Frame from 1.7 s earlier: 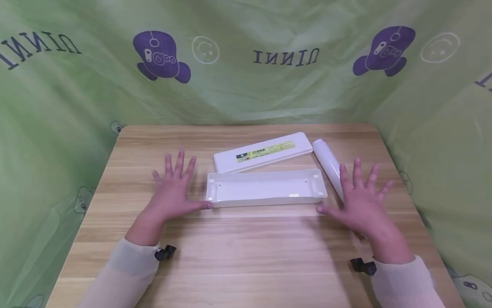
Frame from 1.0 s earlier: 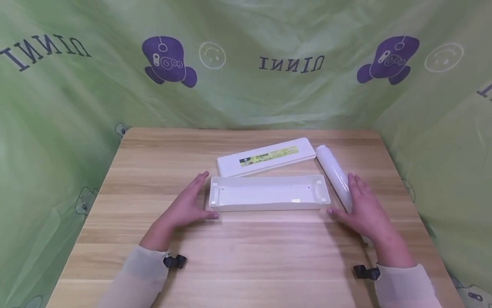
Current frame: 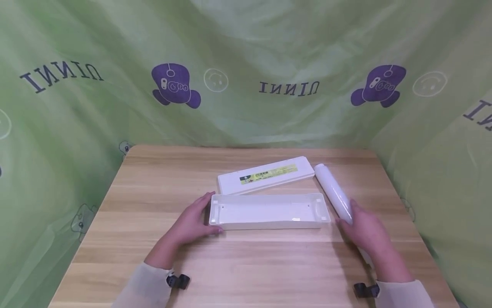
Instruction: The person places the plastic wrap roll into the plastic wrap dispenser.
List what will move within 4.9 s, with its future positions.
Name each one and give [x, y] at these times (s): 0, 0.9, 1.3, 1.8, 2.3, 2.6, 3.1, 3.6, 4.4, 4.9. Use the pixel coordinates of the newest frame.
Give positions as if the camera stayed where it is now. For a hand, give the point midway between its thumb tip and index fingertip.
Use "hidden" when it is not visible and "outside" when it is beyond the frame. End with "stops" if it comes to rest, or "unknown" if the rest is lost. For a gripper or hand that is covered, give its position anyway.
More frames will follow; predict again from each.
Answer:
white plastic wrap roll: [341, 205] [342, 205] [343, 205] [344, 202] [345, 197] [343, 194] [338, 189] [334, 188] [330, 188] [329, 189]
right hand: [347, 210] [349, 210] [352, 210] [353, 206] [356, 203] [355, 202] [348, 197] [344, 196] [340, 197] [339, 198]

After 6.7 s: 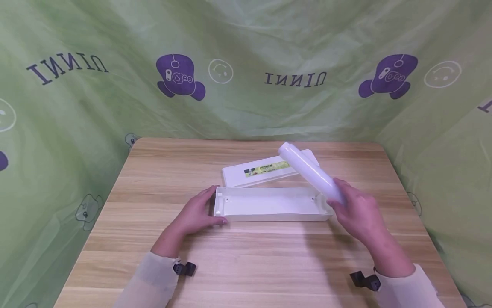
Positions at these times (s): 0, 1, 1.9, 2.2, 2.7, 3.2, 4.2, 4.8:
white plastic wrap roll: [325, 183] [319, 184] [312, 185] [310, 185] [307, 185] [303, 186] [297, 188] [292, 190]
right hand: [334, 191] [326, 190] [318, 190] [316, 190] [313, 190] [310, 190] [302, 191] [298, 193]

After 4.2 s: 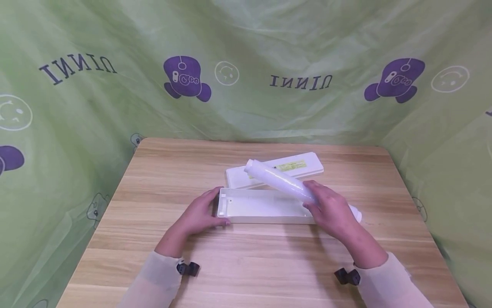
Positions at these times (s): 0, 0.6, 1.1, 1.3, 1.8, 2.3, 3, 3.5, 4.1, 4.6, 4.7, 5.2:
white plastic wrap roll: [301, 190] [296, 192] [294, 193] [292, 194] [289, 197] [287, 199] [284, 200] [281, 202] [280, 203] stops
right hand: [306, 193] [302, 196] [298, 198] [297, 198] [294, 199] [291, 201] [286, 203] [285, 205] [282, 205] stops

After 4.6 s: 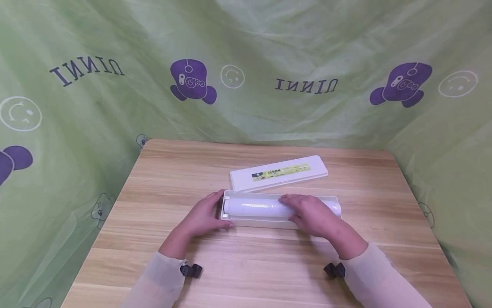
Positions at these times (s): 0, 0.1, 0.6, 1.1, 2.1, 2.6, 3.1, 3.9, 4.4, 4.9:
right hand: [285, 210] [285, 210] [284, 209] [284, 210] [289, 209] [294, 208] [298, 207] [305, 208] [310, 209] [316, 209]

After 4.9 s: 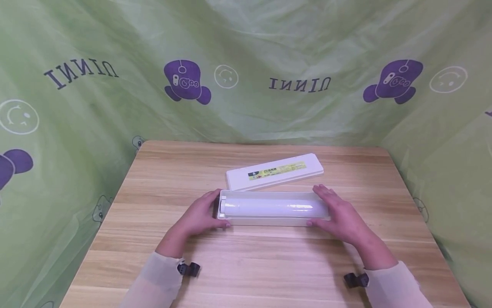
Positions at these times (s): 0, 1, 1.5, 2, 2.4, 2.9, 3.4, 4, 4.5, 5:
right hand: [312, 206] [321, 207] [325, 207] stops

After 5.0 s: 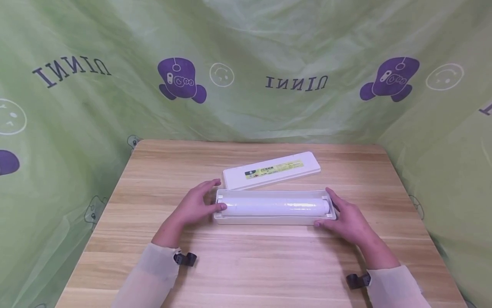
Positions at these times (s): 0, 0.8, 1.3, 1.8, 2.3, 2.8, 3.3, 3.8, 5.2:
left hand: [222, 193] [222, 185] [221, 182] [219, 179] [220, 176] [220, 173] [221, 173] [224, 176] [231, 175]

